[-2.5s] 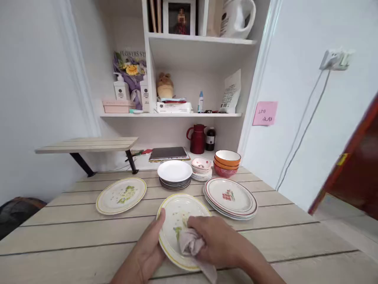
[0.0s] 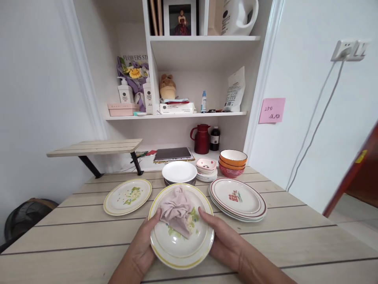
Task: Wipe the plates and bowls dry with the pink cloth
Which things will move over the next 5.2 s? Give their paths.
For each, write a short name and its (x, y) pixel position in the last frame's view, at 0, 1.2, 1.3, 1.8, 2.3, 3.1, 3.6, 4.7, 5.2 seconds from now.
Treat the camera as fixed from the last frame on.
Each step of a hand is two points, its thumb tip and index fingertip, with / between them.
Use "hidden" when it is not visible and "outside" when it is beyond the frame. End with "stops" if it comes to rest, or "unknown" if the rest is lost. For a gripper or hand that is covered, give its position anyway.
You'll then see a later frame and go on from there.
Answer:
yellow-rimmed floral plate: (181, 226) (182, 228) (182, 230) (178, 236) (185, 219) (186, 215) (183, 220) (184, 222) (185, 216)
pink cloth: (177, 211) (184, 219) (188, 219) (182, 208) (183, 216) (178, 210) (189, 215) (169, 206) (172, 208)
left hand: (166, 210)/(171, 206) (187, 231)/(189, 207) (191, 236)/(193, 211) (185, 223)/(188, 205) (184, 226)/(186, 210) (180, 222)/(182, 203) (187, 226)/(197, 209) (171, 214)/(170, 197) (173, 219)/(175, 201)
right hand: (196, 209)/(182, 213) (199, 204)/(183, 209) (200, 203)/(182, 209) (195, 207)/(179, 212) (204, 200)/(185, 202) (206, 198)/(186, 198) (203, 199)/(186, 201) (202, 200)/(184, 203) (204, 199)/(186, 199)

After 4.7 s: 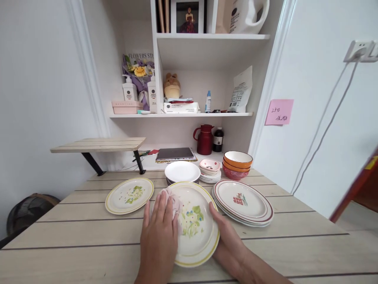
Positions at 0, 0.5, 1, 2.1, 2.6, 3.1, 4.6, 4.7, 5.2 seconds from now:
yellow-rimmed floral plate: (187, 223) (189, 218) (182, 229) (188, 227) (184, 236) (196, 212) (196, 212) (197, 209) (187, 228)
pink cloth: (172, 207) (175, 209) (200, 228) (197, 216) (176, 203) (198, 221) (186, 212) (195, 216) (176, 203)
left hand: (174, 215)/(173, 197) (176, 220)/(178, 202) (197, 234)/(206, 212) (194, 237)/(204, 213) (178, 218)/(183, 197) (194, 233)/(204, 211) (182, 221)/(186, 199) (190, 228)/(199, 206) (175, 215)/(174, 192)
right hand: (206, 202)/(187, 204) (209, 201)/(190, 200) (205, 204)/(187, 207) (208, 202)/(190, 205) (203, 206)/(184, 210) (218, 195)/(200, 195) (218, 196)/(200, 194) (221, 195)/(202, 193) (206, 203)/(188, 205)

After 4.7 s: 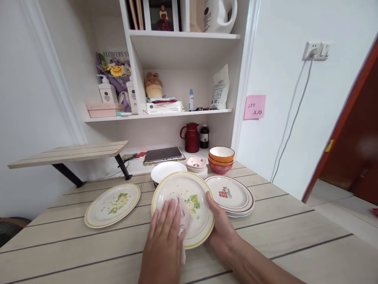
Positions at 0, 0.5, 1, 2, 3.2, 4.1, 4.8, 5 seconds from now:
yellow-rimmed floral plate: (183, 210) (173, 231) (175, 226) (190, 204) (202, 191) (203, 189) (200, 195) (199, 196)
pink cloth: (180, 219) (161, 208) (182, 218) (164, 215) (173, 226) (165, 237) (161, 250) (159, 263)
left hand: (176, 231)/(183, 207) (161, 220)/(158, 197) (172, 231)/(186, 210) (159, 224)/(156, 199) (163, 222)/(160, 217) outside/(172, 268) outside (129, 243)/(143, 226)
right hand: (205, 192)/(187, 193) (191, 203)/(174, 208) (196, 199)/(179, 202) (209, 190)/(195, 190) (220, 186)/(210, 181) (223, 184)/(211, 177) (217, 189)/(207, 184) (215, 189)/(205, 183)

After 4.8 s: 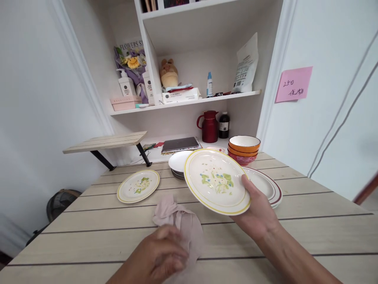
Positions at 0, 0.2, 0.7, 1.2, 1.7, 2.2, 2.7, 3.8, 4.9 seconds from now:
yellow-rimmed floral plate: (217, 182) (216, 183) (216, 183) (223, 174) (221, 177) (219, 180) (213, 185) (208, 189) (192, 212)
pink cloth: (180, 226) (178, 236) (178, 235) (182, 230) (182, 235) (181, 236) (177, 226) (185, 235) (197, 203)
left hand: (179, 254)/(181, 262) (152, 217)/(163, 205) (161, 198)/(170, 194) (177, 194)/(179, 191) (175, 219)/(184, 220) (167, 265)/(181, 238) (166, 201)/(166, 200) (174, 238)/(173, 232) (191, 216)/(202, 194)
right hand: (237, 178)/(225, 172) (234, 178)/(223, 172) (235, 177)/(223, 172) (245, 173)/(232, 166) (244, 174)/(230, 166) (239, 176)/(228, 170) (232, 178)/(220, 174) (227, 180)/(215, 177) (211, 187)/(192, 190)

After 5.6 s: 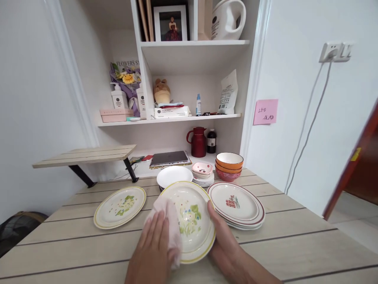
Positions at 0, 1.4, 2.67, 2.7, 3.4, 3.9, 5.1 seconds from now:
yellow-rimmed floral plate: (185, 222) (183, 220) (184, 220) (186, 218) (179, 235) (184, 223) (173, 246)
pink cloth: (168, 225) (193, 226) (194, 231) (194, 229) (164, 218) (192, 231) (183, 225)
left hand: (171, 242)/(171, 216) (200, 243)/(206, 219) (209, 266)/(210, 227) (208, 265)/(210, 228) (180, 230)/(175, 203) (204, 257)/(211, 228) (200, 258)/(195, 214)
right hand: (205, 201)/(188, 202) (206, 198)/(187, 202) (209, 198)/(188, 203) (211, 197)/(190, 201) (199, 207)/(181, 210) (207, 199)/(187, 204) (195, 211)/(177, 215)

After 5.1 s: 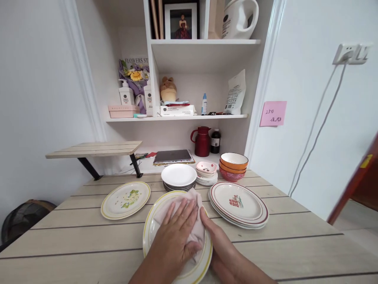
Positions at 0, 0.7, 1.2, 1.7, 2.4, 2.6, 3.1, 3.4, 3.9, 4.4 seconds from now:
yellow-rimmed floral plate: (178, 238) (197, 207) (182, 227) (182, 226) (192, 213) (175, 240) (194, 214) (181, 236) (193, 218) (183, 238)
pink cloth: (188, 219) (197, 223) (165, 208) (190, 224) (190, 222) (185, 219) (182, 215) (193, 233) (179, 217) (189, 229)
left hand: (204, 251)/(200, 209) (211, 251)/(206, 214) (178, 215)/(170, 196) (202, 235)/(205, 208) (201, 236)/(202, 208) (196, 229)/(197, 204) (189, 227)/(186, 201) (205, 245)/(207, 213) (187, 225)/(182, 200) (204, 244)/(202, 210)
right hand: (200, 206)/(182, 209) (221, 193)/(202, 192) (203, 203)/(185, 203) (206, 203)/(188, 204) (217, 197)/(199, 196) (200, 208)/(180, 211) (215, 197)/(199, 196) (204, 206)/(186, 210) (214, 198)/(197, 198) (203, 207)/(185, 211)

